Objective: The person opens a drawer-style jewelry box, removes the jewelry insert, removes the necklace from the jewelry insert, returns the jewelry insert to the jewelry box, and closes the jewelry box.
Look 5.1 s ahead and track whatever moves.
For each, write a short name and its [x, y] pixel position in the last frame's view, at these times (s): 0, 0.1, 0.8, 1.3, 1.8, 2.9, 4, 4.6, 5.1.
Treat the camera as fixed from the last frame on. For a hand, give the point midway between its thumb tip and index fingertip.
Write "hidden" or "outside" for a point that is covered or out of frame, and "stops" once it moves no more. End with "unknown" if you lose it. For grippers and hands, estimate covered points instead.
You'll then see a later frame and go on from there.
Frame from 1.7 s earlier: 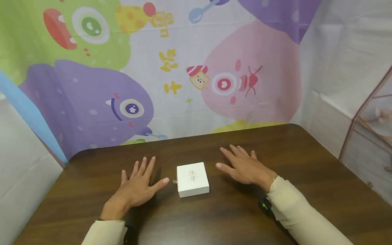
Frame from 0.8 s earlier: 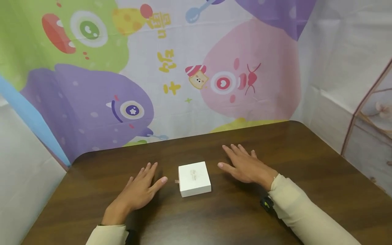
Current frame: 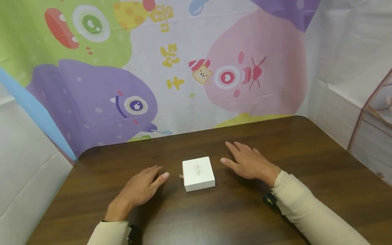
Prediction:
left hand: [165, 167] [166, 168] [166, 172] [169, 172] [172, 172] [178, 171] [180, 172] [179, 172] [179, 176]
right hand: [221, 149] [221, 150] [219, 154] [218, 159] [218, 161] [213, 164] [206, 166] [201, 165] [198, 163]

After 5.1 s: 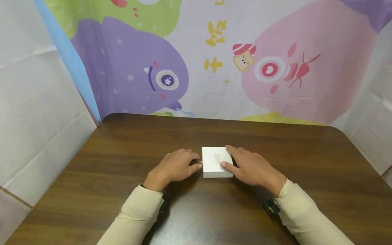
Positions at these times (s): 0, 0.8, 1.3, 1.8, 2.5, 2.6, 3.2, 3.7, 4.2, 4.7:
left hand: [200, 162] [199, 163] [198, 162] [199, 161] [197, 161] [197, 161] [195, 161] [194, 161] stops

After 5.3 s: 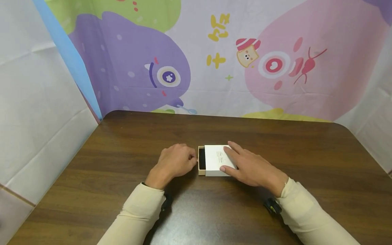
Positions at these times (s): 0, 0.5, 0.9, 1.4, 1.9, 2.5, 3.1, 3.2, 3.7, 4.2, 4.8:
left hand: [193, 158] [193, 158] [191, 159] [190, 158] [187, 159] [183, 159] stops

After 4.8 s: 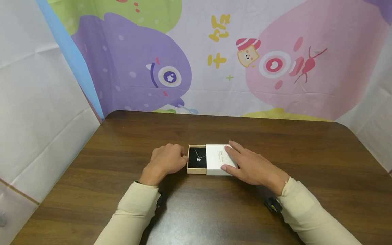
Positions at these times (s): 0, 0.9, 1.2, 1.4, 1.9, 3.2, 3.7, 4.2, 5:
silver pendant necklace: [199, 159] [197, 158] [196, 158] [195, 159] [192, 158] stops
left hand: [181, 158] [179, 157] [181, 156] [180, 157] [176, 156] [177, 147] [183, 153] [184, 155] [184, 159]

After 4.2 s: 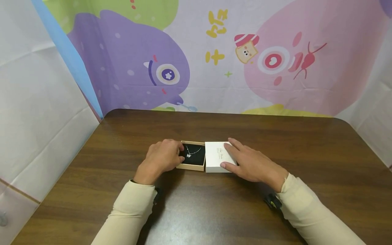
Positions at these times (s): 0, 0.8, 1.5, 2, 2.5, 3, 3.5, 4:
black jewelry insert: [193, 155] [193, 155] [193, 155] [192, 151] [194, 148] [199, 142] [203, 137] [206, 136]
silver pendant necklace: [189, 154] [189, 155] [189, 154] [188, 150] [190, 144] [195, 141] [199, 137] [201, 135]
left hand: [183, 153] [183, 157] [180, 156] [179, 152] [180, 148] [186, 143] [188, 138] [191, 136]

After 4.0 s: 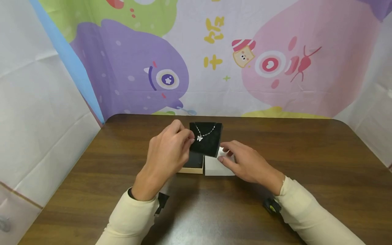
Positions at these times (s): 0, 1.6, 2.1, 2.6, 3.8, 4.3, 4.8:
black jewelry insert: [206, 139] [226, 150] [230, 151] [226, 150] [230, 152] [233, 155] [233, 155]
silver pendant necklace: [200, 137] [221, 147] [223, 149] [221, 147] [224, 150] [227, 152] [227, 153]
left hand: [191, 139] [208, 145] [211, 148] [208, 147] [212, 150] [215, 152] [215, 153]

